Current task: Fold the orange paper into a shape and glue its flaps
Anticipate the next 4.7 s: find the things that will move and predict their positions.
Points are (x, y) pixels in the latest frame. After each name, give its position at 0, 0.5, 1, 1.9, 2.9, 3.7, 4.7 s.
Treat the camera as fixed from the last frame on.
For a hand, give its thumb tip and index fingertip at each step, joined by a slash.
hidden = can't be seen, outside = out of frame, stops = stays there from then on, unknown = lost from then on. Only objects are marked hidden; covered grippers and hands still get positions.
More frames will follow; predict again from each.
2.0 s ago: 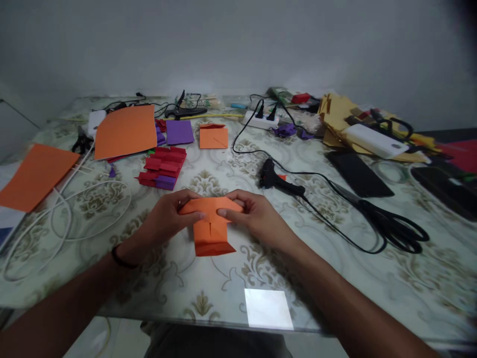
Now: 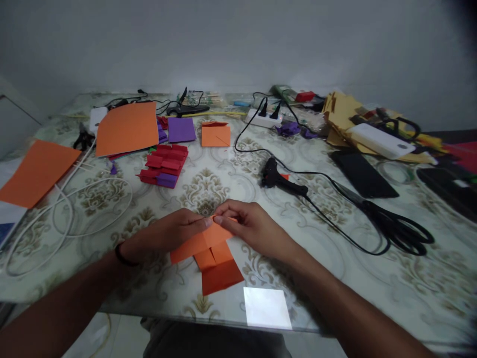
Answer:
partly folded orange paper: (211, 253) (211, 248) (205, 246) (202, 250) (206, 237) (208, 233) (210, 225)
left hand: (213, 220)/(191, 233) (209, 215)/(189, 233) (208, 214)/(205, 225) (204, 215)/(198, 226) (205, 216)/(211, 209) (198, 230)/(206, 220) (190, 219)/(205, 221)
right hand: (213, 218)/(214, 223) (213, 218)/(214, 213) (212, 221)/(211, 218) (226, 223)/(230, 226) (217, 223)/(211, 219) (220, 232)/(212, 229) (229, 222)/(220, 219)

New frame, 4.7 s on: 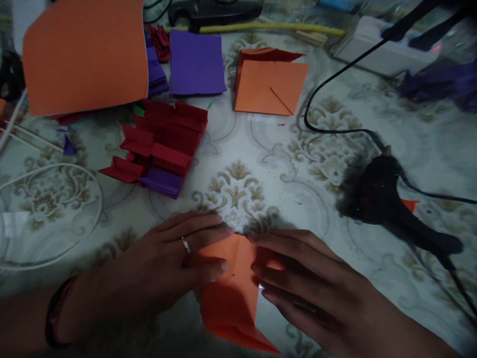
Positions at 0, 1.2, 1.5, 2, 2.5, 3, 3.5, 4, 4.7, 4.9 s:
partly folded orange paper: (233, 285) (236, 288) (238, 294) (235, 291) (235, 288) (235, 289) (238, 300) (238, 306) (242, 307) (242, 308)
left hand: (196, 261)/(223, 271) (209, 299)/(229, 282) (213, 308)/(223, 281) (207, 281)/(225, 263) (210, 279)/(218, 254) (207, 276)/(206, 266) (220, 311)/(245, 272) (218, 314)/(242, 270) (210, 325)/(242, 277) (211, 326)/(241, 276)
right hand: (269, 286)/(254, 277) (273, 288)/(249, 273) (274, 287)/(245, 273) (269, 288)/(246, 277) (271, 283)/(247, 273) (274, 286)/(249, 274) (281, 294)/(255, 282) (280, 273)/(265, 257) (291, 282)/(288, 284) (302, 288)/(311, 307)

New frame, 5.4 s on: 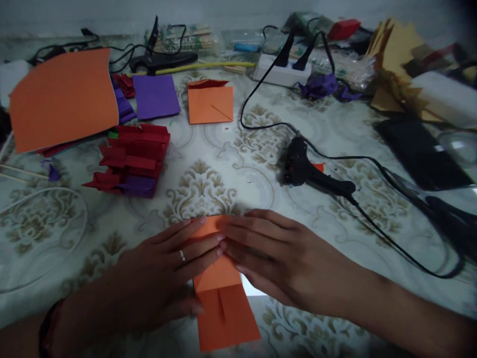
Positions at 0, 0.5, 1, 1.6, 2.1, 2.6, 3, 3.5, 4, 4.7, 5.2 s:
partly folded orange paper: (219, 278) (220, 275) (222, 273) (222, 275) (220, 274) (212, 269) (193, 275) (172, 268) (173, 304) (175, 297) (177, 302)
left hand: (202, 306)/(221, 252) (200, 302)/(220, 253) (200, 297)/(220, 250) (201, 299)/(220, 249) (201, 295)/(218, 250) (180, 242)/(193, 223) (170, 223)/(174, 227) (168, 228)/(178, 228) (168, 270)/(184, 275) (182, 277)/(191, 275) (186, 271)/(192, 265)
right hand: (238, 267)/(223, 251) (241, 256)/(235, 249) (237, 238)/(229, 216) (239, 246)/(230, 220) (265, 250)/(249, 223) (215, 260)/(213, 222) (208, 228)/(208, 235) (206, 257)/(190, 255) (192, 269)/(207, 289) (182, 284)/(221, 302) (181, 274)/(221, 287)

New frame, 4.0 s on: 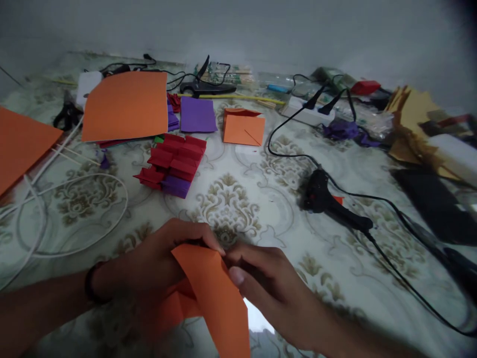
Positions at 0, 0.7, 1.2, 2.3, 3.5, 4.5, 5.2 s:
partly folded orange paper: (206, 290) (209, 284) (207, 291) (210, 296) (209, 270) (223, 278) (218, 289)
left hand: (204, 260)/(219, 267) (218, 267)/(225, 268) (214, 266)/(220, 263) (220, 255)/(210, 263) (216, 248)/(208, 226) (216, 242)/(196, 256) (215, 244)/(190, 256)
right hand: (225, 263)/(234, 285) (216, 274)/(249, 298) (218, 264)/(248, 286) (221, 262)/(246, 287) (225, 256)/(222, 249) (234, 230)/(233, 252) (226, 240)/(228, 261)

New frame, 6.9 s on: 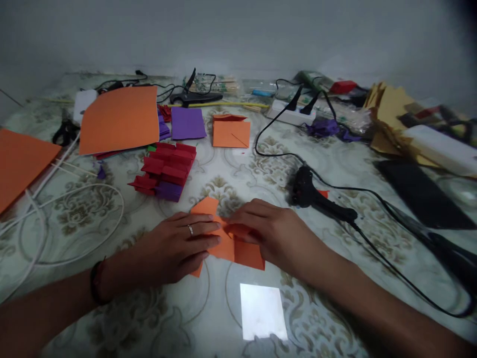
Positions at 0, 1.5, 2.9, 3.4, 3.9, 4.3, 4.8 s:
partly folded orange paper: (224, 243) (238, 249) stops
left hand: (206, 249)/(221, 244) (208, 265)/(233, 253) (212, 267)/(234, 251) (213, 266)/(234, 250) (212, 267)/(233, 250) (213, 269)/(232, 251) (213, 270)/(230, 253)
right hand: (240, 230)/(229, 228) (246, 221)/(237, 205) (251, 282)/(236, 273) (268, 286)/(248, 272) (261, 226)/(245, 222) (244, 222)/(235, 225) (250, 220)/(249, 224)

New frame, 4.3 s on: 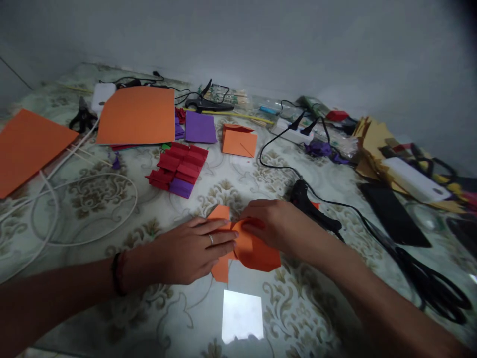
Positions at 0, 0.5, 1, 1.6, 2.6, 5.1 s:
partly folded orange paper: (242, 244) (240, 243) (237, 242) (235, 237) (225, 247) (231, 251)
left hand: (217, 262)/(235, 247) (217, 263)/(234, 248) (218, 263)/(230, 243) (215, 257)/(225, 240) unknown
right hand: (247, 222)/(238, 225) (253, 222)/(251, 225) (238, 215)/(241, 216) (252, 217)/(242, 214) (235, 273)/(228, 241) (249, 268)/(239, 254)

